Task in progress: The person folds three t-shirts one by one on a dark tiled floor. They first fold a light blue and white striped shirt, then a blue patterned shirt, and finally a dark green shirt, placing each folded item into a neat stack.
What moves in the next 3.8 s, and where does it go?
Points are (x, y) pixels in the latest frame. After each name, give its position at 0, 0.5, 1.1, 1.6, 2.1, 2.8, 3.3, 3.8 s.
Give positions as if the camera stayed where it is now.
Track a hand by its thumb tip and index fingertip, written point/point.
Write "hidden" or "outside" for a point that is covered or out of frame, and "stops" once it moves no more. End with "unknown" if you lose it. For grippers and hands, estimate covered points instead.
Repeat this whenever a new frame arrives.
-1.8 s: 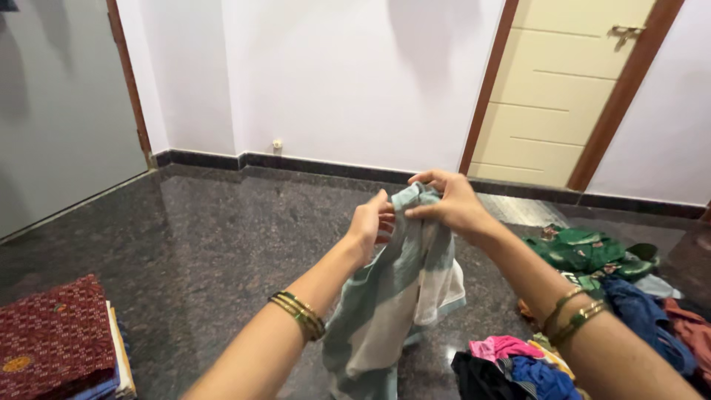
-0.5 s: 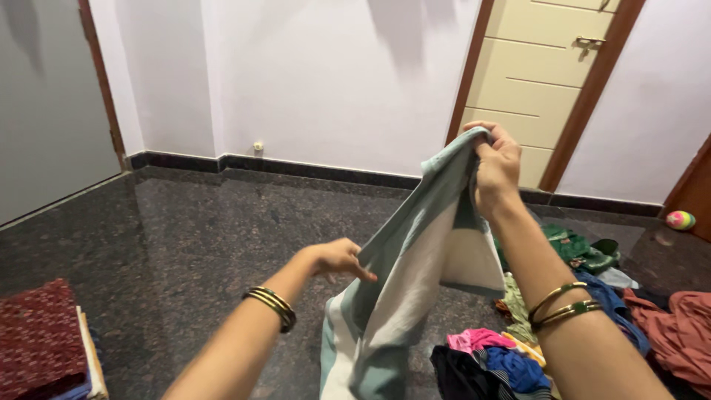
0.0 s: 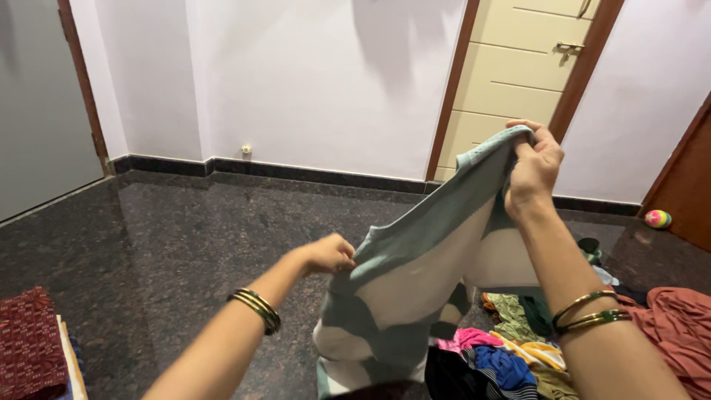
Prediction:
light blue and white striped t-shirt: (420, 272) (384, 218) (364, 236) (353, 244) (333, 249) (318, 316) (288, 318) (289, 303)
left hand: (352, 262)/(358, 259) (296, 139)/(297, 132) (246, 155)/(249, 145) (258, 168)/(257, 152) (251, 249)/(256, 236) (280, 364)/(284, 351) (236, 360)/(246, 338) (238, 361)/(240, 336)
right hand: (518, 132)/(511, 126) (539, 152)/(532, 142) (500, 146)/(497, 136) (446, 163)/(442, 167) (415, 253)/(416, 255) (335, 378)/(337, 374) (347, 336)/(353, 314) (364, 325)/(364, 313)

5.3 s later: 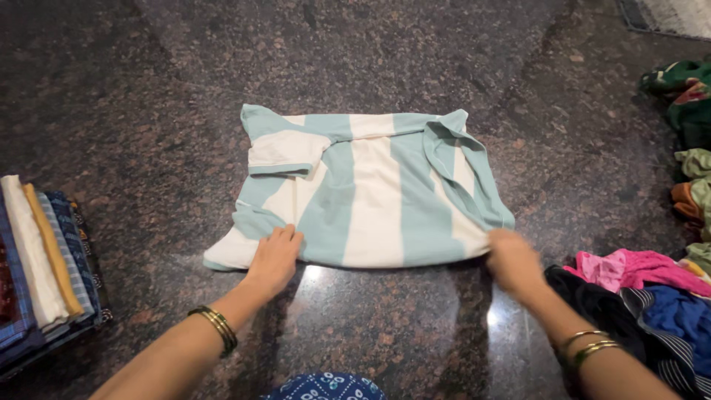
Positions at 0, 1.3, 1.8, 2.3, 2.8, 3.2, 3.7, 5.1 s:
light blue and white striped t-shirt: (367, 194) (406, 79) (383, 66) (371, 189) (374, 217) (375, 234) (364, 244) (365, 243)
left hand: (289, 255)/(298, 241) outside (156, 56)/outside (251, 248)/(264, 235) (237, 317)/(264, 298) (238, 367)/(243, 349) (422, 282)/(431, 263) outside/(507, 372)
right hand: (495, 252)/(491, 242) outside (646, 105)/(620, 85) (526, 289)/(506, 272) (542, 334)/(524, 319) (545, 348)/(541, 350) (526, 271)/(541, 272) (543, 325)/(568, 314)

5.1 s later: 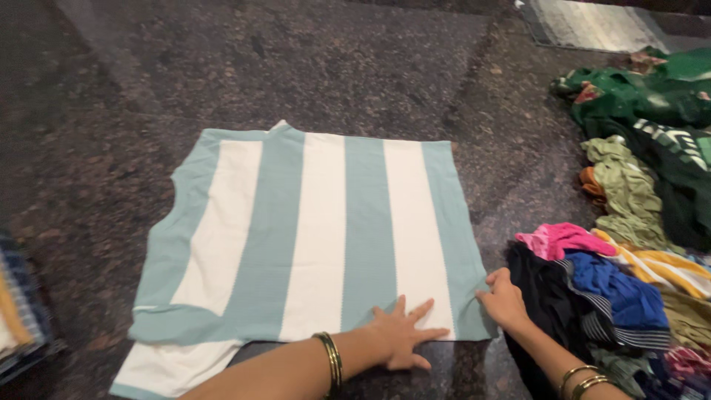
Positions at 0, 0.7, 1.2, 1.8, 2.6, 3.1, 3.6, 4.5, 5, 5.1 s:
light blue and white striped t-shirt: (314, 242) (319, 235) (334, 255) (337, 229) (324, 210) (338, 220) (329, 214) stops
left hand: (427, 368)/(444, 332) (213, 349)/(234, 318) (249, 341)/(255, 331) (232, 183)/(200, 161) (233, 197)/(242, 182) (263, 171)/(254, 168) (214, 113)/(206, 96) (286, 198)/(281, 146) (283, 177)/(264, 152) (282, 178)/(265, 158)
right hand: (475, 291)/(493, 278) (468, 296)/(464, 270) (466, 272)/(467, 267) (324, 202)/(330, 183) (319, 197)/(323, 176) (319, 197)/(323, 177) (319, 197)/(323, 178) (300, 178)/(294, 157) (272, 149)/(282, 142) (269, 144)/(274, 142)

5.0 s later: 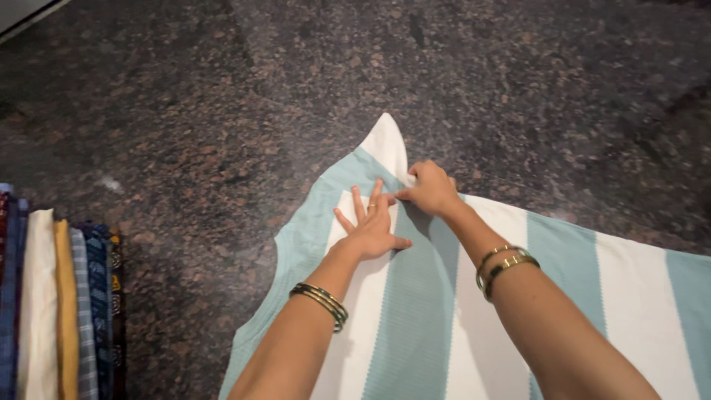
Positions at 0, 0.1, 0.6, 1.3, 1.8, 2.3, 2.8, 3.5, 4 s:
light blue and white striped t-shirt: (472, 317) (470, 317) (469, 317) (455, 367) outside outside outside outside (477, 347)
left hand: (413, 248)/(392, 198) (410, 247)/(391, 207) (419, 258)/(406, 194) (413, 275)/(418, 241) outside outside outside outside (249, 387)/(233, 343)
right hand: (402, 193)/(415, 184) (400, 185)/(403, 181) (423, 247)/(417, 207) outside/(698, 389) outside outside outside outside outside

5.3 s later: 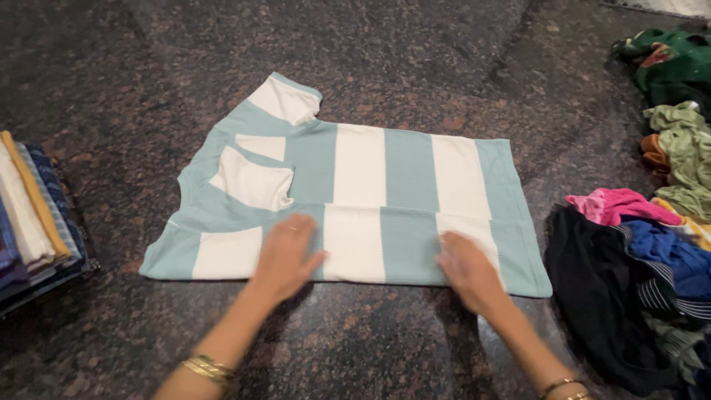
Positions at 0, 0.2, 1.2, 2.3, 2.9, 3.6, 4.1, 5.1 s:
light blue and white striped t-shirt: (358, 206) (358, 202) (362, 194) (356, 189) (358, 187) (359, 201) (363, 195) (348, 221)
left hand: (323, 255)/(311, 223) (348, 271)/(339, 223) (223, 214)/(223, 214) (216, 205)/(198, 197) (279, 226)/(269, 192) (306, 158)/(322, 135) (295, 117)/(300, 103) (276, 204)/(287, 196)
right hand: (445, 260)/(447, 238) (456, 260)/(455, 226) (305, 201)/(314, 180) (297, 233)/(288, 229) (288, 224)/(294, 190) (443, 162)/(429, 140) (480, 140)/(481, 130) (509, 234)/(504, 222)

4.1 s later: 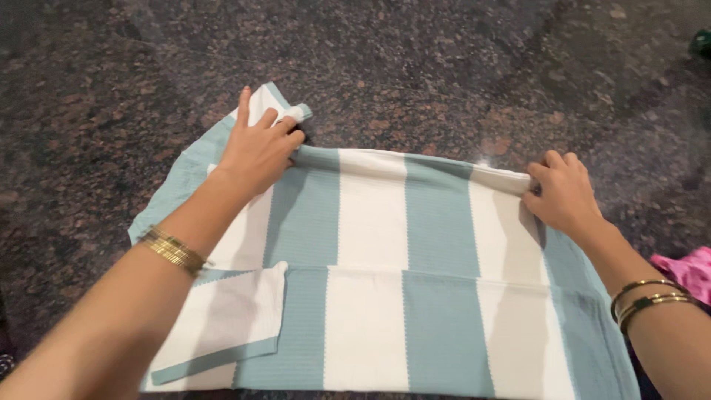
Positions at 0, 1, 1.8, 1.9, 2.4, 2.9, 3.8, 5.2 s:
light blue and white striped t-shirt: (372, 267) (350, 325) (348, 331) (346, 331) (360, 328) (366, 316) (362, 314) (356, 295)
left hand: (286, 161)/(293, 142) (251, 302)/(267, 290) (245, 319)/(260, 306) (247, 321)/(261, 309) (232, 329)/(231, 309) (133, 252)/(196, 266) (151, 262)/(145, 240) (171, 203)/(154, 214)
right hand: (530, 197)/(532, 183) (572, 350)/(566, 334) (592, 373)/(581, 359) (586, 378)/(574, 362) (423, 321)/(439, 276) (245, 259)/(261, 250) (232, 372)/(218, 363) (203, 377)/(217, 338)

